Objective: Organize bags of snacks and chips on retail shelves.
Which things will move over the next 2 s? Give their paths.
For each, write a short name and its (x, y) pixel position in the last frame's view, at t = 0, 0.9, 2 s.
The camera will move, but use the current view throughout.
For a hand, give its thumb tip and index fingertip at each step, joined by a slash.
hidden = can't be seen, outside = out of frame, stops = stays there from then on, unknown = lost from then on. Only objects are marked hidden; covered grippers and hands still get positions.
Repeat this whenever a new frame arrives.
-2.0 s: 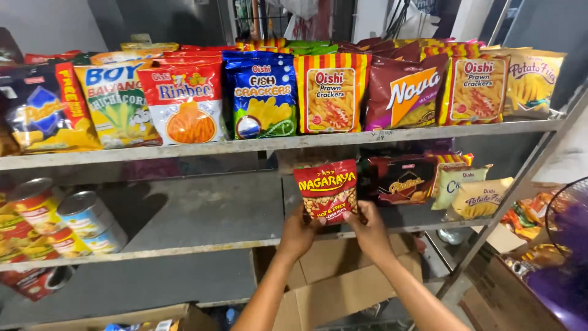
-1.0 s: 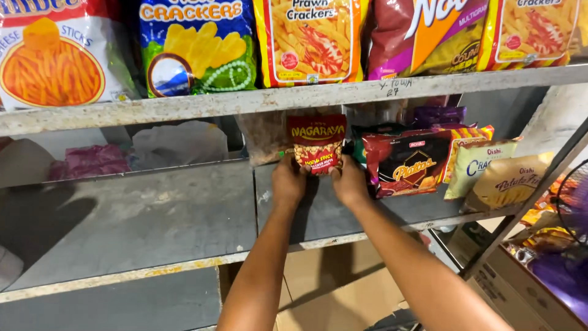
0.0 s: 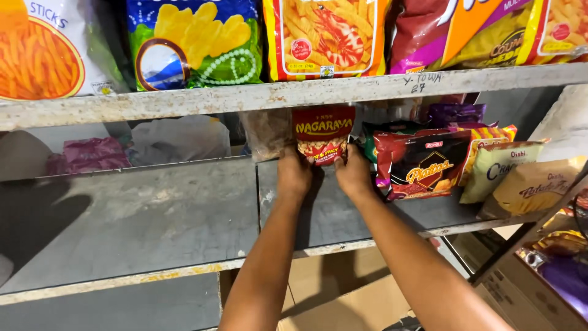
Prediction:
large red Nagaraya nut bag: (322, 134) (320, 139) (315, 150)
left hand: (310, 160)/(297, 149) (307, 162)/(291, 158) (303, 162)/(289, 164)
right hand: (337, 157)/(343, 146) (333, 162)/(341, 155) (330, 171)/(346, 160)

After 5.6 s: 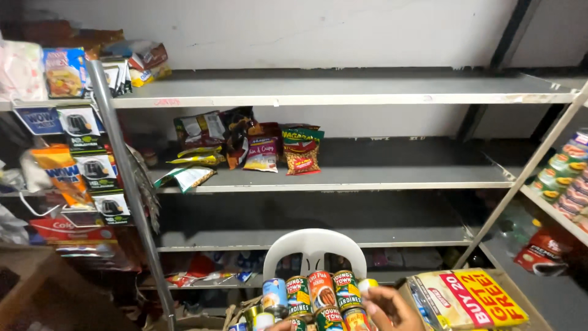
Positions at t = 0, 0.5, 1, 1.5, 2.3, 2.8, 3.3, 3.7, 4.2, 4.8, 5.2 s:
green Nagaraya garlic nut bag: (302, 138) (302, 138) (312, 137) (317, 148) (410, 295) outside hidden hidden hidden hidden hidden
right hand: (372, 303)/(372, 290) (325, 149)/(340, 136) (329, 140)/(333, 137) (344, 146)/(343, 139) (391, 304)/(396, 266) outside outside outside unknown

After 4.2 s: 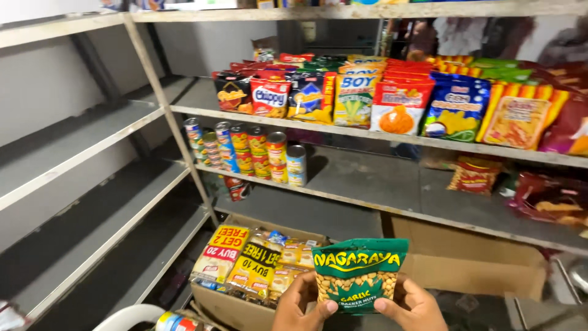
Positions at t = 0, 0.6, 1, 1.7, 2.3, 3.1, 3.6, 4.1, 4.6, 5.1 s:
green Nagaraya garlic nut bag: (358, 276) (441, 273) (478, 247) (481, 188) (478, 175) (482, 177) stops
dark red and black Piattos chip bag: (551, 200) (551, 200) (551, 200) (551, 200) (551, 200) (551, 200) (551, 200) (573, 242) (578, 218) (557, 197)
left hand: (334, 303)/(327, 273) (410, 288)/(404, 264) (447, 257)/(435, 242) (462, 201)/(459, 192) (458, 185)/(455, 176) (459, 189)/(451, 185) (482, 235)/(487, 216) (519, 242)/(528, 228) (539, 208)/(530, 207) (518, 190)/(514, 188)
right hand: (379, 300)/(379, 273) (475, 309)/(479, 302) (499, 284)/(501, 271) (497, 209)/(499, 202) (490, 195)/(491, 187) (491, 201)/(506, 188) (543, 258)/(549, 251) (585, 268)/outside (583, 235)/outside (572, 230)/(578, 216)

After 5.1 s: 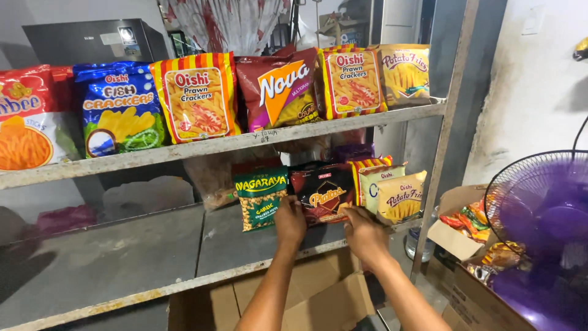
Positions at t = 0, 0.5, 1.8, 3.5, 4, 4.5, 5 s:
dark red and black Piattos chip bag: (323, 195) (315, 180) stops
left hand: (297, 201)/(294, 199) (289, 212)/(287, 209) outside unknown
right hand: (347, 224)/(345, 207) (345, 233)/(345, 211) outside unknown

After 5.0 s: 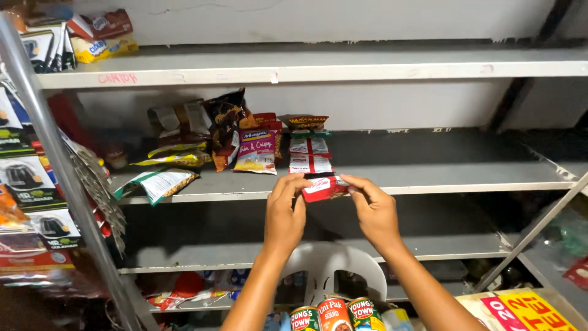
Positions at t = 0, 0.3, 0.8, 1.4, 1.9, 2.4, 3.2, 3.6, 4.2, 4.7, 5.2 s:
small red Nagaraya nut bag: (323, 188) (352, 240) outside hidden hidden hidden hidden hidden hidden hidden hidden
left hand: (303, 196)/(308, 183) (322, 218)/(321, 216) outside outside unknown
right hand: (351, 190)/(344, 177) (380, 218)/(376, 198) outside outside unknown

